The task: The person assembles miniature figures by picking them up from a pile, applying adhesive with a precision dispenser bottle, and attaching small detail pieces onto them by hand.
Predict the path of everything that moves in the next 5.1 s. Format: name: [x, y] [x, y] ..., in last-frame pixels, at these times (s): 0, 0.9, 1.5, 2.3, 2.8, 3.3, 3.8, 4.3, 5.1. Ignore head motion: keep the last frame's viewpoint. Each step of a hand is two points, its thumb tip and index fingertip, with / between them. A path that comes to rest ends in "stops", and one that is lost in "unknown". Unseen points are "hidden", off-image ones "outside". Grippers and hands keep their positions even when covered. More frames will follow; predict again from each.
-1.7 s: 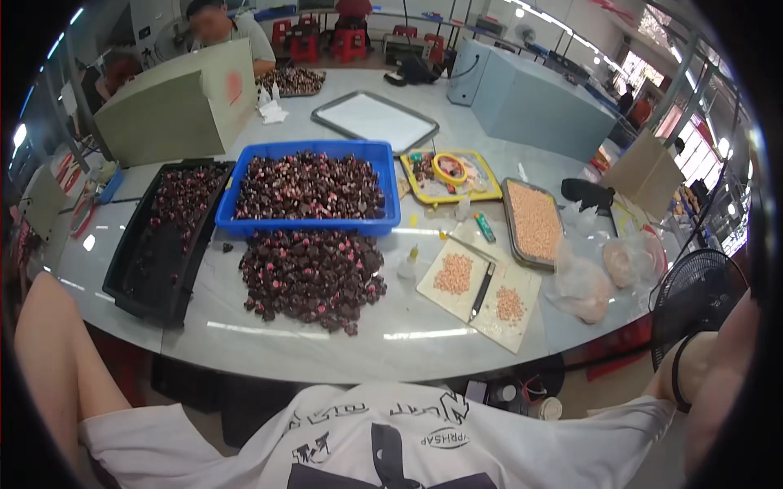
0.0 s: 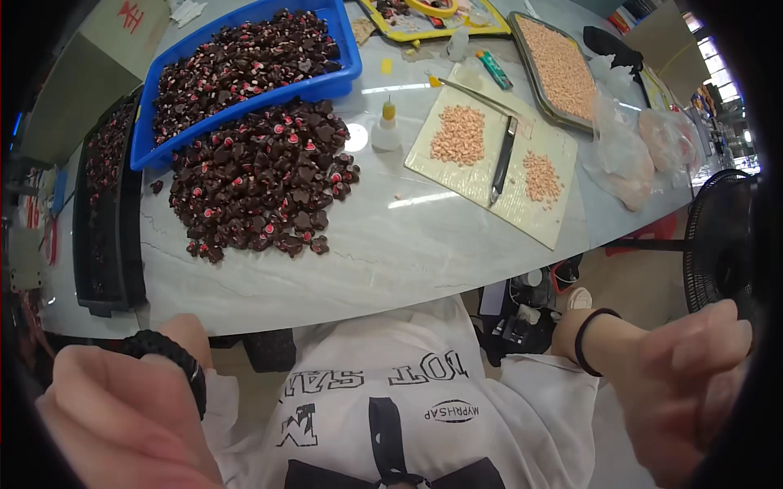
glue bottle with yellow tip: [387, 131] [387, 131] [424, 125] [458, 226] [481, 194] [412, 216] [399, 223] [396, 223] [496, 179]
brown miniature figure with red spot: [319, 244] [319, 244] [319, 244] [326, 247] [333, 249] [334, 234] [320, 222] [313, 216] [319, 225]

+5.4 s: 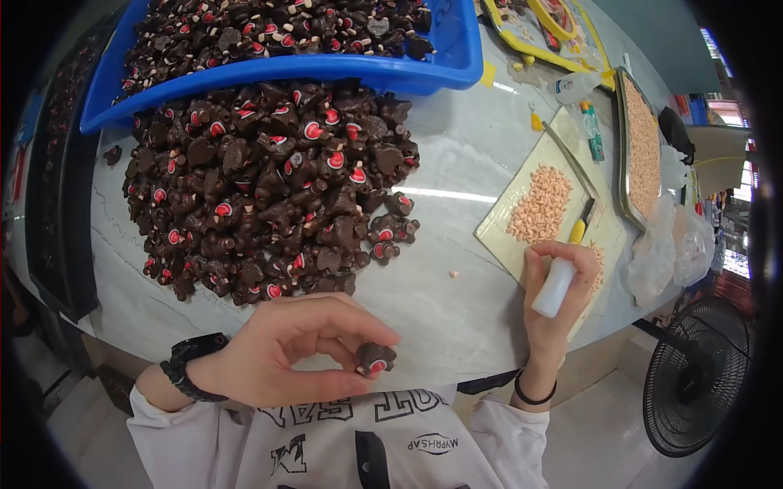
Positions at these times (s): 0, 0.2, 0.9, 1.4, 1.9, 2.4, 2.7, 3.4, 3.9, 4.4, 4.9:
glue bottle with yellow tip: [557, 282] [536, 406] [453, 391] [446, 396] [455, 395] [441, 381] [468, 409] [487, 318] [453, 391] [446, 393] [457, 389]
brown miniature figure with red spot: [376, 359] [379, 383] [373, 397] [372, 400] [367, 355] [366, 346] [366, 350] [368, 359] [373, 380] [372, 385] [372, 388]
tiny peach detail piece: hidden hidden [405, 345] [401, 347] hidden hidden hidden [387, 349] [402, 379] stops
left hand: [355, 390]/[385, 338] [362, 404]/[405, 344] [366, 414]/[416, 323] [367, 418]/[418, 326] [371, 377]/[365, 358] [364, 365]/[361, 354] [375, 373]/[379, 353] [376, 374]/[389, 339] [373, 402]/[413, 316] [368, 407]/[415, 321] [372, 410]/[416, 321]
right hand: [534, 254]/[559, 247] [471, 364]/[531, 380] [404, 374]/[420, 368] [400, 368]/[422, 371] [385, 373]/[448, 367] [374, 354]/[435, 340] [431, 380]/[490, 368] [459, 284]/[480, 282] [415, 363]/[432, 365] [419, 369]/[424, 374] [420, 368]/[435, 367]

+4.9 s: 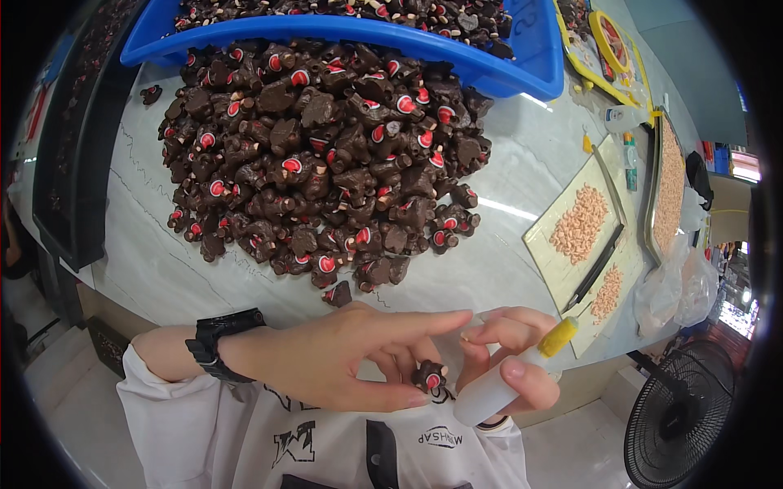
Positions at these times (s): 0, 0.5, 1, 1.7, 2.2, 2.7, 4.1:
glue bottle with yellow tip: [499, 386] [488, 390] [508, 371] [488, 390] [492, 403] [467, 394] [553, 435]
brown miniature figure with red spot: [429, 378] [427, 382] [424, 382] [424, 397] [433, 344] [430, 339] hidden
tiny peach detail piece: [444, 370] [443, 376] [439, 377] [445, 356] [449, 339] [443, 334] hidden
left hand: [409, 401]/[467, 315] [405, 405]/[466, 321] [404, 401]/[463, 324] [398, 420]/[461, 340] [415, 373]/[444, 313] [416, 363]/[436, 314] [348, 21]/outside
right hand: [461, 363]/[487, 362] [458, 361]/[479, 372] [456, 334]/[512, 326] [462, 351]/[486, 345] [468, 342]/[506, 360] [447, 340]/[469, 350] [528, 459]/[576, 396]

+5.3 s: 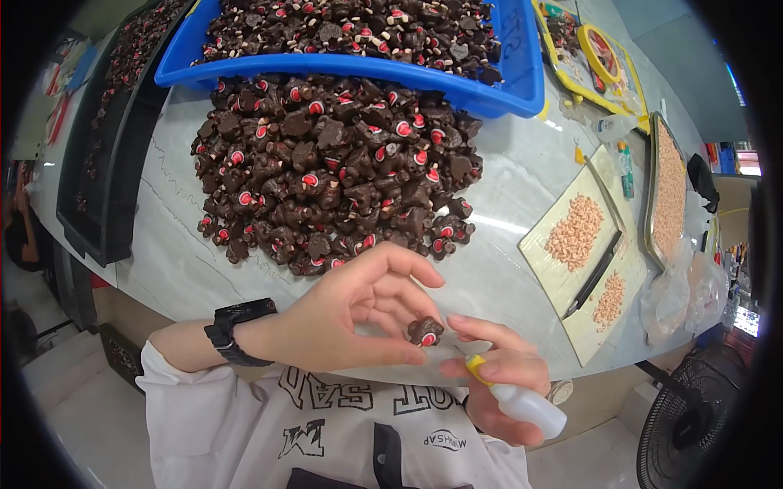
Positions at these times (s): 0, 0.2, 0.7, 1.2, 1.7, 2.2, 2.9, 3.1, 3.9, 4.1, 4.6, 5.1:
glue bottle with yellow tip: [526, 406] [521, 403] [514, 403] [524, 413] [588, 305] [600, 344] [479, 402] [472, 403] [490, 441] [466, 414] [481, 418] [452, 420]
brown miniature figure with red spot: [425, 333] [421, 338] [420, 341] [411, 345] [407, 339] [422, 345] [407, 372] [403, 380] [409, 374] [414, 376] [417, 361] [408, 338]
tiny peach detail piece: hidden hidden hidden hidden hidden hidden [423, 375] [423, 373] [421, 366] [424, 368] [425, 350] [418, 329]
tiny peach detail piece: hidden hidden hidden hidden hidden hidden hidden hidden hidden [430, 352] [436, 368] [423, 346]
left hand: [412, 359]/[434, 286] [403, 365]/[423, 292] [400, 368]/[422, 294] [396, 371]/[419, 299] [400, 365]/[424, 321] [408, 372]/[426, 324] [403, 382]/[431, 360] [395, 401]/[426, 380] [401, 395]/[435, 358] [399, 401]/[447, 353] [399, 389]/[440, 332] [397, 362]/[421, 312]
right hand: [543, 440]/[486, 358] [535, 432]/[474, 362] [515, 420]/[467, 359] [531, 432]/[497, 371] [579, 278]/[594, 273] [587, 297]/[611, 301] [419, 386]/[462, 371] [422, 385]/[457, 375] [472, 380]/[520, 413] [427, 356]/[461, 379] [437, 362]/[496, 392] [427, 363]/[445, 382]

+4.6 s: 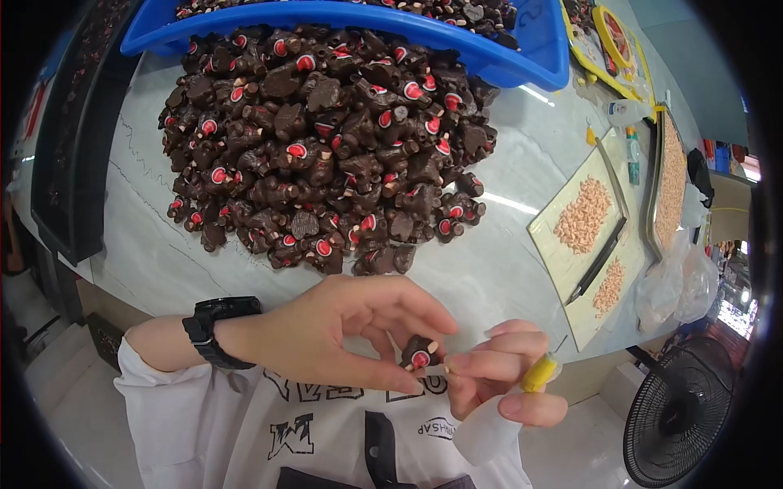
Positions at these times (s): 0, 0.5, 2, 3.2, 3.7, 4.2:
glue bottle with yellow tip: [495, 422] [461, 419] [562, 427] [520, 403] [520, 404] [565, 414]
brown miniature figure with red spot: [420, 355] [410, 330] hidden hidden hidden hidden
brown miniature figure with red spot: hidden hidden [434, 371] [432, 320] [432, 318] [425, 329]
tiny peach detail piece: [433, 347] [426, 325] hidden hidden hidden hidden
tiny peach detail piece: [447, 368] [428, 340] hidden hidden hidden hidden
left hand: [404, 389]/[449, 327] [403, 363]/[429, 305] [416, 385]/[432, 364] [409, 352]/[435, 295] [409, 352]/[434, 293] [402, 356]/[432, 294]
right hand: [446, 360]/[512, 395] [432, 356]/[454, 380] [541, 471]/[587, 387] [521, 434]/[487, 355] [520, 429]/[488, 359] [543, 423]/[584, 369]

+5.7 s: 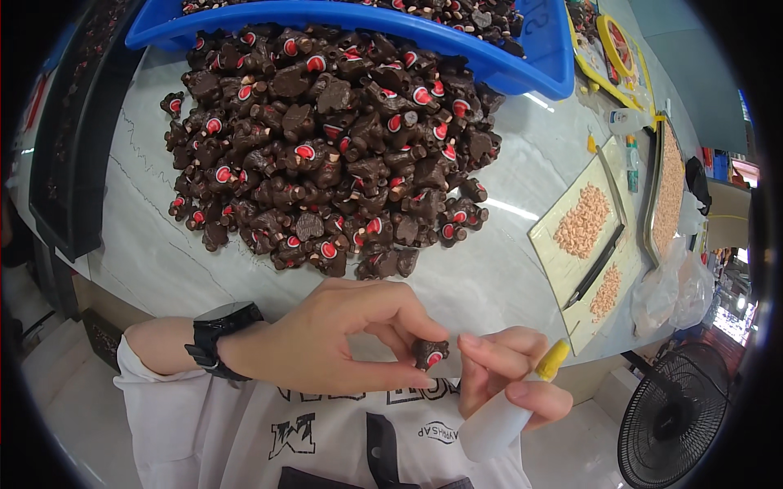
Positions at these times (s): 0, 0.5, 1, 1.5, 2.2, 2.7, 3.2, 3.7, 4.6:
glue bottle with yellow tip: [502, 417] [499, 421] [473, 416] [595, 377] [598, 349] [490, 429] [474, 415] [493, 416] [555, 411]
brown miniature figure with red spot: [429, 353] [426, 349] [416, 348] [407, 362] [413, 354] [425, 351] [419, 347] [427, 333] hidden
tiny peach detail piece: [460, 344] [456, 339] hidden hidden [422, 348] [430, 344] [433, 342] [438, 327] hidden
tiny peach detail piece: hidden hidden hidden hidden hidden [449, 361] [441, 347] [449, 335] hidden
left hand: [409, 382]/[445, 329] [408, 378]/[424, 306] [404, 378]/[419, 306] [400, 383]/[434, 347] [403, 376]/[430, 335] [412, 380]/[438, 321] [414, 374]/[432, 311] [416, 357]/[450, 311] [406, 38]/outside
right hand: [462, 348]/[513, 381] [453, 348]/[493, 387] [437, 353]/[460, 380] [590, 343]/[610, 360] [597, 328]/[612, 337] [449, 369]/[493, 393] [440, 366]/[479, 377] [453, 355]/[502, 379] [544, 361]/[579, 360]

